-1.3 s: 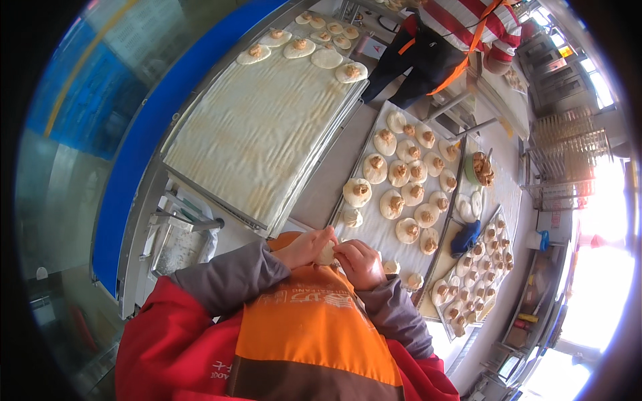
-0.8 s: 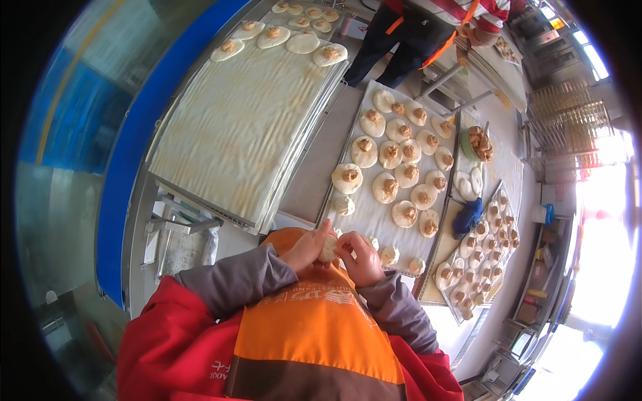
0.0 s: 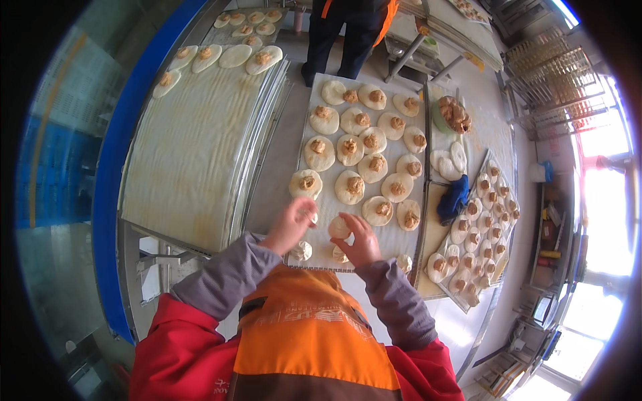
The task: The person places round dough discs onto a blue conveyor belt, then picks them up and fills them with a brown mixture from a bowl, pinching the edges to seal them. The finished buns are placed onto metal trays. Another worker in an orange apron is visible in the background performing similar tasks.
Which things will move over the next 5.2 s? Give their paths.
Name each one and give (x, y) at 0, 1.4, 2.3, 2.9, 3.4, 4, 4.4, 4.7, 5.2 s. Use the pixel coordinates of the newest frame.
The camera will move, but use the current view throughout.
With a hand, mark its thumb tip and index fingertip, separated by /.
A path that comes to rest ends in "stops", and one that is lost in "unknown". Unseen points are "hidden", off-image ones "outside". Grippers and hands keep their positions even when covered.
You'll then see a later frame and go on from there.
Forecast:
dough wrapper with brown filling: (306, 184) (291, 225) (293, 265) (293, 266) (292, 261) (294, 255) (295, 263) (293, 257) (290, 255)
left hand: (313, 210)/(314, 211) (283, 222)/(294, 209) (292, 265)/(298, 254) (292, 266)/(301, 250) (290, 260)/(299, 249) (292, 259)/(301, 240) (295, 259)/(304, 259) (284, 235)/(304, 247) (278, 228)/(301, 240)
right hand: (334, 242)/(340, 216) (307, 222)/(305, 216) (300, 260)/(299, 252) (299, 264)/(299, 254) (296, 265)/(293, 255) (298, 261)/(297, 252) (295, 265)/(294, 256) (297, 257)/(295, 247) (296, 254)/(296, 249)

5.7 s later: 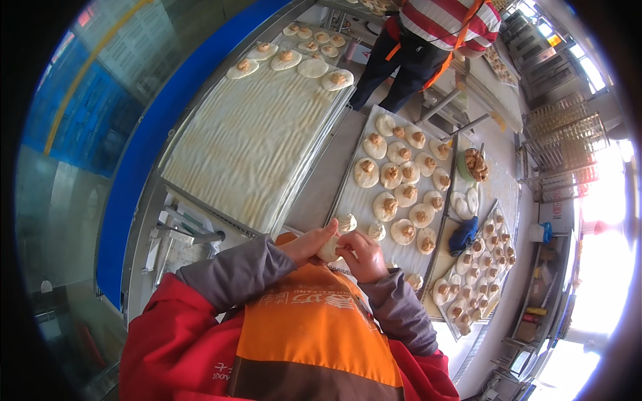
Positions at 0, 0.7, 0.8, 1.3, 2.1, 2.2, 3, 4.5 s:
dough wrapper with brown filling: (330, 249) (327, 253) (322, 254) (336, 251) (394, 233) (396, 232) (414, 237) (358, 189)
dough wrapper with brown filling: (385, 207) (385, 207) (385, 207) (385, 207) (385, 207) (385, 207) (385, 208) (330, 239)
left hand: (334, 220)/(342, 248) (330, 232)/(337, 247) (329, 226)/(336, 256) (331, 229)/(340, 248) (383, 211)/(393, 228) (385, 209)/(390, 221) (391, 215)/(386, 207) (336, 234)/(338, 225)
right hand: (340, 252)/(343, 245) (340, 251)/(341, 247) (336, 254)/(338, 250) (340, 257)/(344, 253) (375, 246)/(391, 222) (379, 245)/(395, 222) (399, 249)/(412, 230) (342, 237)/(343, 228)

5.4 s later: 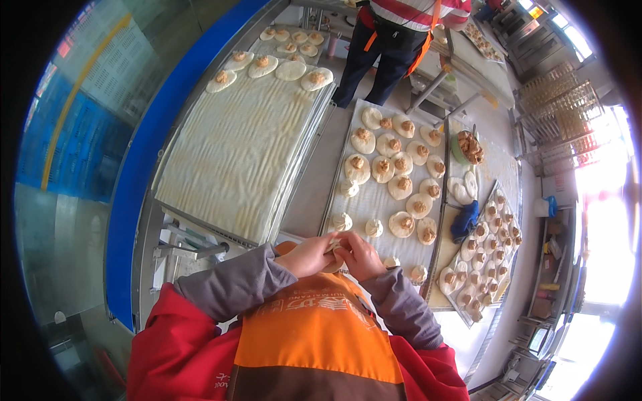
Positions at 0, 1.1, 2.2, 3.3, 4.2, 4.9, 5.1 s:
dough wrapper with brown filling: (334, 255) (330, 259) (330, 252) (326, 254) (321, 255) (341, 266) (356, 253)
left hand: (334, 253)/(337, 243) (332, 255)/(340, 247) (331, 236)/(338, 243) (324, 222)/(339, 249) (325, 223)/(334, 260) (338, 246)/(346, 261) (347, 234)/(358, 245)
right hand: (338, 254)/(340, 244) (338, 256)/(340, 251) (338, 251)/(338, 239) (338, 252)/(339, 245) (334, 258)/(336, 250) (344, 270)/(347, 262) (354, 265)/(362, 244)

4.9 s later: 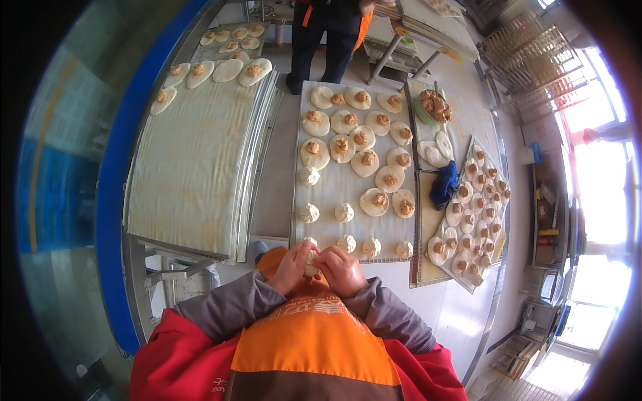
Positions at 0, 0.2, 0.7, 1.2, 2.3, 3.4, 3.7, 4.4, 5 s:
dough wrapper with brown filling: (312, 263) (325, 246) (345, 179) stops
dough wrapper with brown filling: (374, 202) (374, 202) (374, 202) (374, 202) (382, 207) (332, 259) (343, 255) (345, 254) (323, 268)
left hand: (305, 241)/(319, 254) (313, 226)/(329, 235) (309, 190)/(306, 167) (311, 187)/(306, 166) (387, 215)/(382, 199) (331, 238)/(341, 245) (346, 243)/(349, 243) (351, 256)/(351, 241) (325, 270)/(326, 254)
right hand: (317, 265)/(318, 257) (326, 258)/(328, 235) (342, 190)/(345, 168) (390, 193)/(392, 181) (392, 205)/(390, 204) (345, 251)/(344, 243) (356, 245)/(352, 243) (358, 255)/(357, 251) (336, 264)/(339, 257)

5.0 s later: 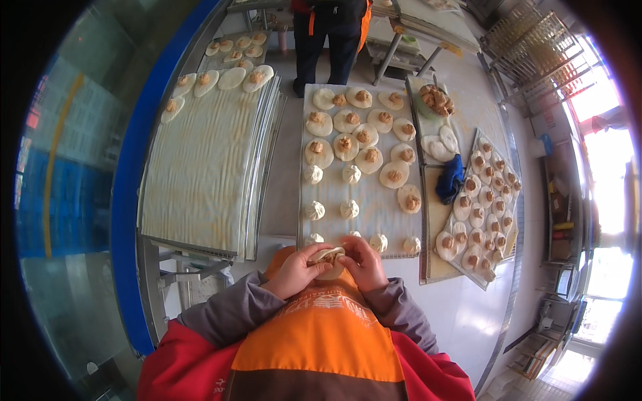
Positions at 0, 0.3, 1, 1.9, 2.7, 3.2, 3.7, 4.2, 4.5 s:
dough wrapper with brown filling: (328, 263) (328, 264) (329, 260) (327, 256) (332, 247) (327, 248) (325, 242) (323, 247) (325, 242)
left hand: (329, 264)/(330, 249) (328, 263)/(332, 251) (329, 257)/(336, 247) (329, 255)/(339, 241) (332, 244)/(344, 231) (319, 223)/(333, 234) stops
right hand: (340, 259)/(343, 252) (338, 261)/(338, 251) (336, 258)/(337, 248) (339, 257)/(339, 249) (336, 249)/(337, 242) (337, 248)/(335, 240) (335, 243)/(333, 233) (333, 242)/(336, 238) (339, 241)/(340, 237)

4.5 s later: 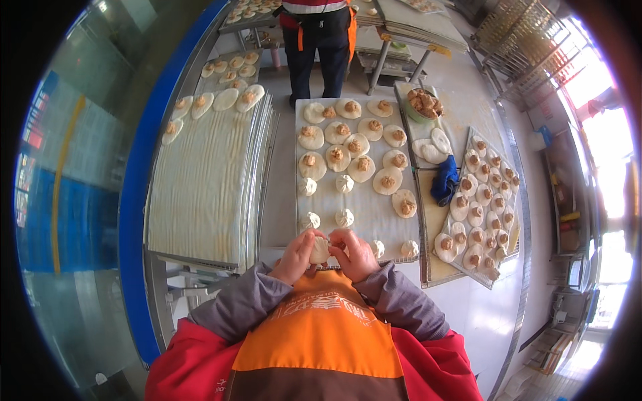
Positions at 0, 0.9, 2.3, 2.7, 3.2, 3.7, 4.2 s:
dough wrapper with brown filling: (319, 250) (298, 256) hidden hidden hidden hidden hidden
dough wrapper with brown filling: (404, 204) (404, 204) (405, 210) (401, 211) (400, 216) (402, 219) (413, 220)
left hand: (313, 234)/(326, 238) (289, 236)/(306, 248) (402, 221)/(399, 196) (395, 216)/(394, 194) (394, 218)/(391, 196) (387, 216)/(390, 207) (405, 215)/(405, 200)
right hand: (332, 249)/(333, 245) (307, 262)/(312, 253) (405, 200)/(403, 195) (397, 201)/(398, 198) (402, 210)/(399, 207) (405, 214)/(400, 211) (414, 217)/(408, 211)

